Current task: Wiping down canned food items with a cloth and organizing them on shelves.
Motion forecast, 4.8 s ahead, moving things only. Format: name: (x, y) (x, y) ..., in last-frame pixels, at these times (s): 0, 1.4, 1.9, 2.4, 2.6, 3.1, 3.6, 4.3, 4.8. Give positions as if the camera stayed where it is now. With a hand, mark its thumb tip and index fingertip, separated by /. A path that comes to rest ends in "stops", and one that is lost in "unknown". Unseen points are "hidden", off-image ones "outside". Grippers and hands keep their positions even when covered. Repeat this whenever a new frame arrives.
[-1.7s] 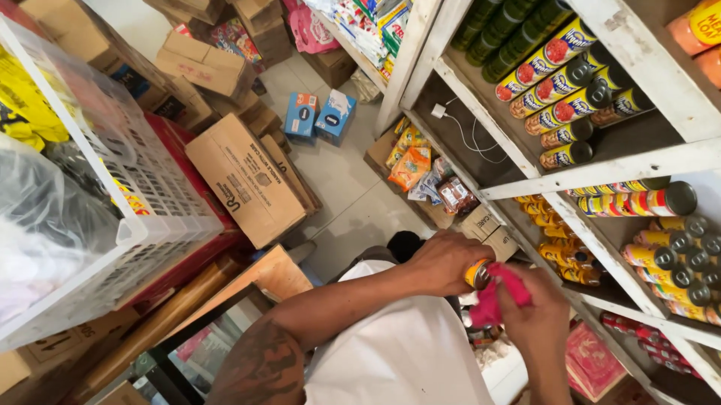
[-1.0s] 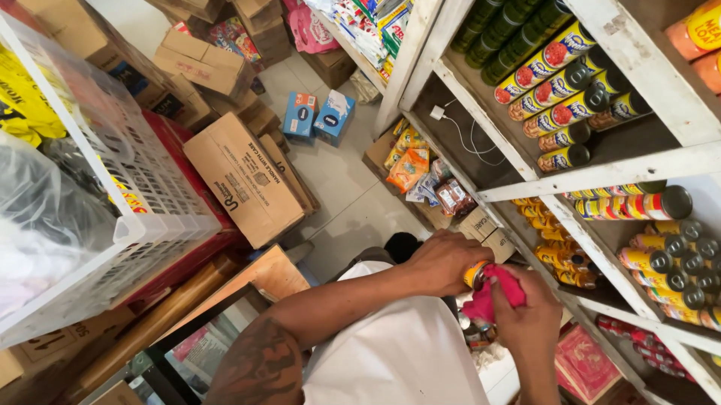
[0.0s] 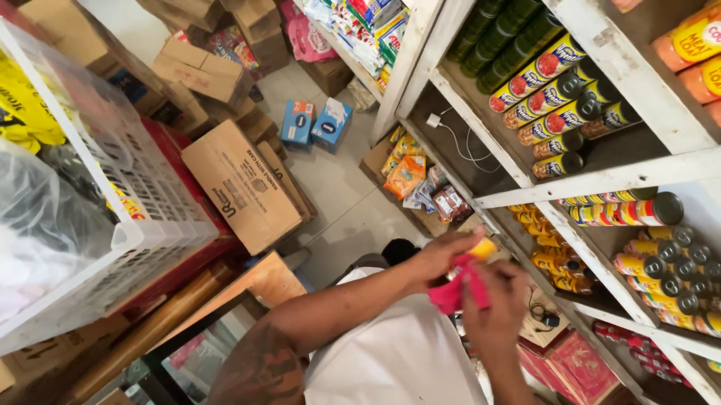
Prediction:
small yellow-orange food can: (478, 251) (471, 264) (475, 265) (480, 262) (481, 256) (474, 255) (474, 253) (488, 257) (487, 251)
pink-red cloth: (460, 287) (489, 279) (500, 275) (504, 276) (460, 298) (462, 298) (465, 295) (505, 286) (500, 276)
left hand: (479, 234)/(488, 254) (474, 234)/(486, 250) (490, 237)/(499, 251) (488, 233)/(495, 255) (486, 223)/(495, 250) (479, 222)/(488, 247) (476, 224)/(482, 248) (502, 264)/(502, 251) (496, 251)/(500, 248)
right hand: (470, 278)/(476, 261) (492, 280)/(494, 261) (504, 265)/(508, 248) (506, 267)/(517, 255) (470, 290)/(477, 277) (468, 297)/(465, 274) (481, 282)/(481, 265) (511, 276)/(538, 262) (505, 275)/(530, 257)

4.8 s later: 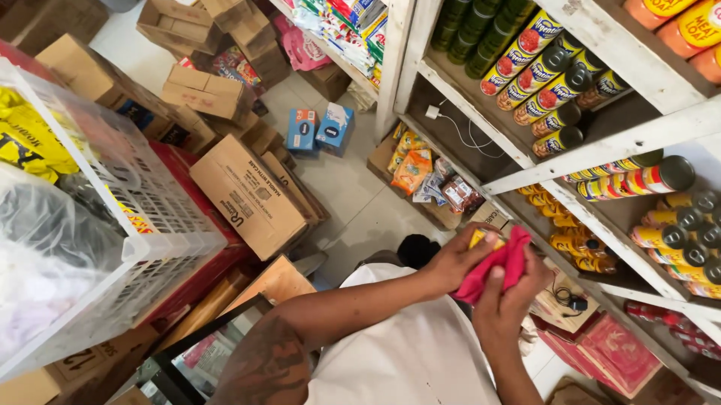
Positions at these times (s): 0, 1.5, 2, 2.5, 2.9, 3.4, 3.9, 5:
small yellow-orange food can: (484, 242) (484, 262) (490, 261) (484, 265) (474, 253) (464, 247) (469, 267) (469, 243)
pink-red cloth: (497, 266) (517, 257) (509, 253) (506, 247) (493, 249) (480, 246) (492, 247) (473, 267)
left hand: (493, 241)/(498, 238) (502, 255)/(500, 244) (482, 254)/(497, 238) (483, 230)/(501, 235) (473, 222)/(480, 228) (468, 219)/(483, 225) (469, 242)/(480, 241) (468, 216)/(482, 229)
right hand: (501, 264)/(526, 244) (521, 266)/(530, 239) (499, 268)/(511, 236) (499, 262)/(511, 227) (479, 267)/(493, 234) (470, 269)/(480, 235) (482, 271)/(492, 238) (464, 287)/(472, 251)

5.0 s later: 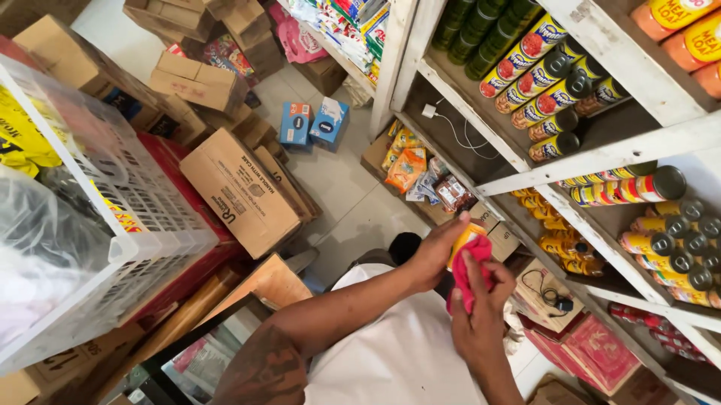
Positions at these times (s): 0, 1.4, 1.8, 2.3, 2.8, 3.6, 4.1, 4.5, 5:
small yellow-orange food can: (465, 245) (468, 235) (474, 242) (472, 250) (484, 251) (467, 221) (465, 237) (467, 240) (466, 247)
pink-red cloth: (470, 270) (465, 273) (481, 262) (487, 264) (497, 265) (471, 294) (480, 284) (480, 289) (507, 283)
left hand: (465, 219)/(478, 231) (457, 201)/(482, 213) (481, 212)/(494, 220) (472, 215)/(484, 233) (492, 217)/(509, 230) (457, 186)/(474, 209) (467, 214)/(466, 228) (475, 222)/(465, 232) (477, 227)/(466, 237)
right hand: (460, 290)/(469, 253) (455, 293)/(467, 258) (466, 278)/(482, 245) (472, 282)/(488, 251) (479, 278)/(500, 248) (471, 296)/(481, 269) (479, 283)/(490, 259) (479, 285)/(487, 265) (494, 286)/(505, 264)

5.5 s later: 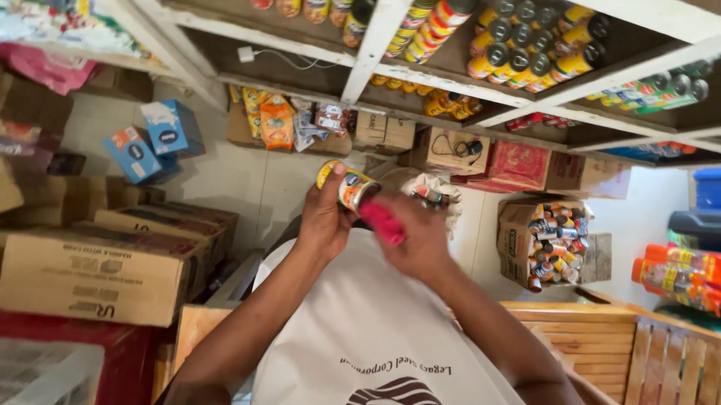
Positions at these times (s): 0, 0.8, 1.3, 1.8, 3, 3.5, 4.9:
small yellow-orange food can: (348, 187) (370, 193) (365, 203) (359, 200) (336, 192) (344, 201) (317, 189)
pink-red cloth: (383, 220) (399, 234) (407, 223) (398, 231) (371, 229) (391, 224) (360, 227)
left hand: (342, 164)/(346, 176) (362, 171)/(374, 181) (359, 177)/(372, 185) (349, 179)/(360, 184) (324, 173)/(333, 170) (332, 185)/(343, 187) (296, 176)/(316, 173)
right hand: (377, 219)/(373, 200) (393, 232)/(394, 212) (394, 227)/(399, 206) (392, 233)/(392, 214) (365, 238)/(369, 209) (379, 223)/(384, 199) (350, 226)/(349, 198)

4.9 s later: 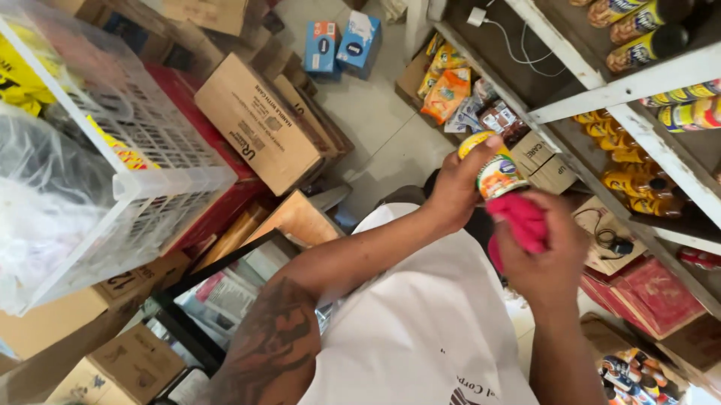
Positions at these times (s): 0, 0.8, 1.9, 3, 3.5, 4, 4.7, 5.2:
small yellow-orange food can: (493, 168) (507, 181) (514, 197) (522, 213) (523, 194) (501, 175) (502, 226) (511, 228)
pink-red cloth: (517, 225) (535, 221) (546, 241) (573, 246) (513, 225) (512, 218) (536, 221) (515, 254)
left hand: (490, 144)/(501, 154) (512, 151)/(502, 183) (534, 171)/(518, 192) (529, 173)/(537, 186) (525, 164)/(534, 178) (526, 177)/(516, 151) (516, 192)/(520, 204) (503, 257)/(525, 223)
right hand: (506, 218)/(530, 194) (517, 222)/(536, 203) (532, 232)/(553, 217) (567, 244)/(592, 226) (501, 235)/(515, 207) (499, 219)/(518, 198) (521, 217)/(544, 202) (503, 265)/(511, 237)

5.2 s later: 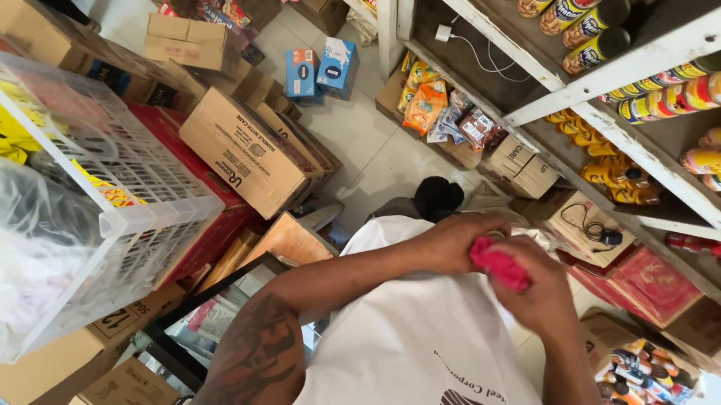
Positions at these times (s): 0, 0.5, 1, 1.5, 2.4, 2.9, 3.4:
small yellow-orange food can: (493, 237) (494, 231) (503, 228) (500, 213) (512, 185) (505, 196) (506, 183)
pink-red cloth: (499, 263) (500, 255) (527, 251) (510, 249) (493, 256) (492, 260) (496, 274)
left hand: (489, 267)/(506, 231) (490, 261)/(504, 229) (517, 243)/(513, 205) (508, 211)/(516, 187) (526, 173)/(526, 149) (510, 187)/(511, 163) (514, 176)/(519, 157)
right hand: (489, 275)/(493, 247) (487, 262)/(494, 240) (519, 246)/(538, 230) (508, 245)/(529, 231) (535, 226)/(518, 226) (524, 222)/(509, 221) (530, 251)/(505, 239)

